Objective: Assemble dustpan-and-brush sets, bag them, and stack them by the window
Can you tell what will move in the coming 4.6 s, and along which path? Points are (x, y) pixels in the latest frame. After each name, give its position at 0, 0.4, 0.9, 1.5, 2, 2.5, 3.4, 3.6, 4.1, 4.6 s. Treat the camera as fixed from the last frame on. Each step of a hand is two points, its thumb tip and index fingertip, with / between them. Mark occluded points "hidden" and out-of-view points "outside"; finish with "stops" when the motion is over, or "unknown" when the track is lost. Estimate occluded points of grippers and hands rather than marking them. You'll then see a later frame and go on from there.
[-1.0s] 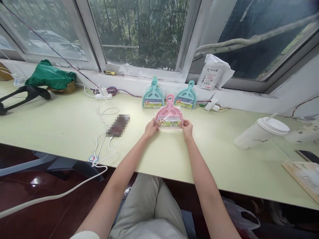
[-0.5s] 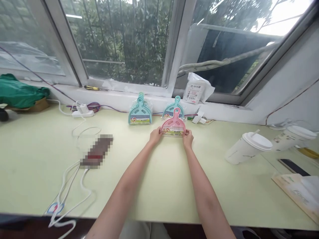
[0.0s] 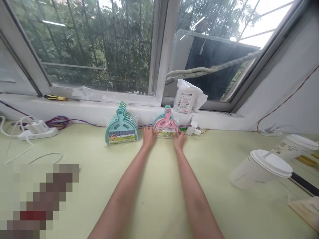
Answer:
bagged pink dustpan-and-brush set: (166, 125) (165, 124) (165, 124) (165, 123) (165, 127) (165, 127) (165, 126) (166, 127) (163, 133) (165, 133)
light blue dustpan: (121, 129) (121, 129) (121, 129) (121, 129) (121, 129) (121, 129) (123, 134) (129, 146) (129, 151) (125, 157)
small teal brush with blue bristles: (121, 130) (121, 130) (121, 130) (121, 130) (121, 130) (121, 130) (123, 136) (128, 147) (128, 151) (124, 157)
colorful paper label card: (122, 138) (122, 138) (122, 138) (122, 138) (122, 138) (122, 138) (127, 144) (132, 155) (135, 157) (132, 163)
clear plastic bag: (121, 127) (121, 127) (121, 127) (121, 127) (121, 127) (121, 127) (123, 133) (128, 144) (127, 148) (122, 155)
left hand: (157, 133)/(154, 129) (156, 131)/(153, 124) (156, 131)/(150, 128) (155, 131)/(151, 126) (150, 144)/(148, 135) (117, 148)/(113, 140) (118, 145)/(115, 139) (122, 154)/(122, 148) (124, 161)/(121, 152) (122, 165)/(117, 159)
right hand: (175, 134)/(178, 131) (173, 132)/(178, 125) (173, 131)/(178, 132) (172, 132)/(177, 131) (174, 144)/(179, 137) (148, 171)/(147, 162) (163, 142)/(164, 135) (163, 143)/(164, 135) (154, 153)/(151, 148) (163, 150)/(160, 147)

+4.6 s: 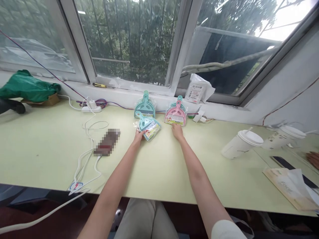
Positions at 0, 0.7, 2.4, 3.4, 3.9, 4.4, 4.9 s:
right hand: (174, 127)/(171, 125) (175, 121)/(175, 115) (176, 107)/(176, 109) (176, 112)/(176, 109) (178, 113)/(178, 107) (177, 114)/(177, 107) (173, 121)/(171, 116)

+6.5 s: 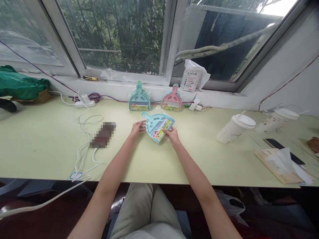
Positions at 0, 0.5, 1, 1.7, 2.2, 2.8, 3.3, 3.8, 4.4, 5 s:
light blue dustpan: (158, 125) (157, 127) (167, 123) (152, 123) (161, 119) (161, 127) (158, 126) (148, 127) (151, 129) (158, 133)
small teal brush with blue bristles: (158, 125) (157, 127) (167, 121) (153, 124) (163, 117) (162, 126) (161, 127) (175, 134) (168, 131) (160, 133)
colorful paper label card: (162, 129) (162, 131) (171, 127) (195, 126) (200, 133) stops
clear plastic bag: (156, 123) (152, 122) (112, 108) (110, 114) stops
left hand: (144, 120)/(146, 122) (145, 115)/(144, 112) (105, 102)/(100, 101) (143, 119)/(145, 121) (160, 127)/(158, 118) (154, 129)/(153, 119) (149, 123)/(152, 117) (138, 125)/(139, 122) (142, 124)/(142, 126) (148, 127)/(152, 127)
right hand: (162, 129)/(165, 126) (162, 130)/(164, 127) (170, 126)/(172, 125) (191, 122)/(181, 125) (161, 123)/(161, 120) (163, 119)/(165, 121) (162, 118)/(163, 121) (171, 127)/(175, 128) (165, 125)/(167, 124) (155, 128)/(156, 128)

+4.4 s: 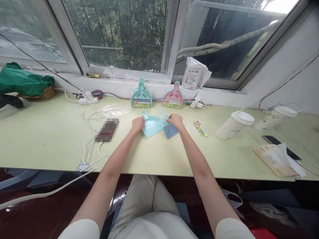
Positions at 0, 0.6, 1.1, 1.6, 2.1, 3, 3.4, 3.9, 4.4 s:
light blue dustpan: (153, 125) (160, 128) (161, 127) (153, 124) (151, 122) (151, 122) (151, 122) (156, 122) (156, 122)
small teal brush with blue bristles: (169, 127) (162, 129) (162, 128) (153, 124) (151, 122) (151, 122) (151, 121) (156, 119) (156, 119)
colorful paper label card: (200, 129) (200, 129) (200, 129) (200, 129) (198, 124) (171, 124) (177, 124) (161, 124) (161, 125)
left hand: (144, 121)/(144, 122) (150, 123)/(153, 123) (151, 125)/(153, 126) (150, 119)/(150, 118) (145, 117)/(146, 118) (142, 116)/(144, 118) (143, 116)/(145, 118) (153, 120)/(154, 119) (157, 125)/(155, 120)
right hand: (166, 121)/(169, 121) (156, 124)/(158, 124) (155, 125)/(156, 124) (158, 115)/(158, 115) (194, 124)/(195, 122) (166, 127)/(169, 121) (173, 125)/(172, 120) (155, 129)/(154, 121) (161, 124)/(164, 115)

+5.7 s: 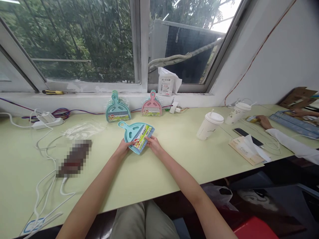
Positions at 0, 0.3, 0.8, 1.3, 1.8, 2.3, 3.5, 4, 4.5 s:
light blue dustpan: (138, 136) (138, 136) (138, 137) (138, 136) (138, 136) (139, 137) (142, 136) (142, 137) (137, 143)
small teal brush with blue bristles: (137, 134) (137, 134) (137, 134) (137, 134) (138, 134) (138, 135) (141, 135) (141, 136) (136, 141)
clear plastic bag: (84, 130) (84, 130) (84, 130) (84, 130) (84, 130) (84, 130) (95, 135) (98, 133) (116, 131)
left hand: (138, 142)/(136, 136) (138, 142)/(136, 135) (138, 142)/(136, 136) (138, 143)/(136, 136) (138, 143)/(136, 137) (137, 144)/(136, 137) (113, 142)/(108, 136) (100, 142)/(102, 143) (112, 138)/(114, 138)

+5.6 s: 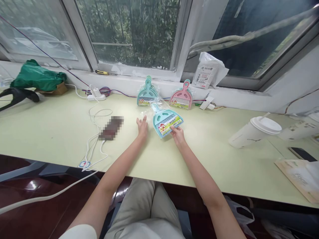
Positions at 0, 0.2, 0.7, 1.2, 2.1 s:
clear plastic bag: (152, 109) (148, 108) (152, 111) (162, 115) (164, 114)
left hand: (144, 117)/(136, 116) (145, 117)/(142, 116) (156, 121)/(154, 115) (164, 124)/(164, 121) (164, 124)/(164, 121)

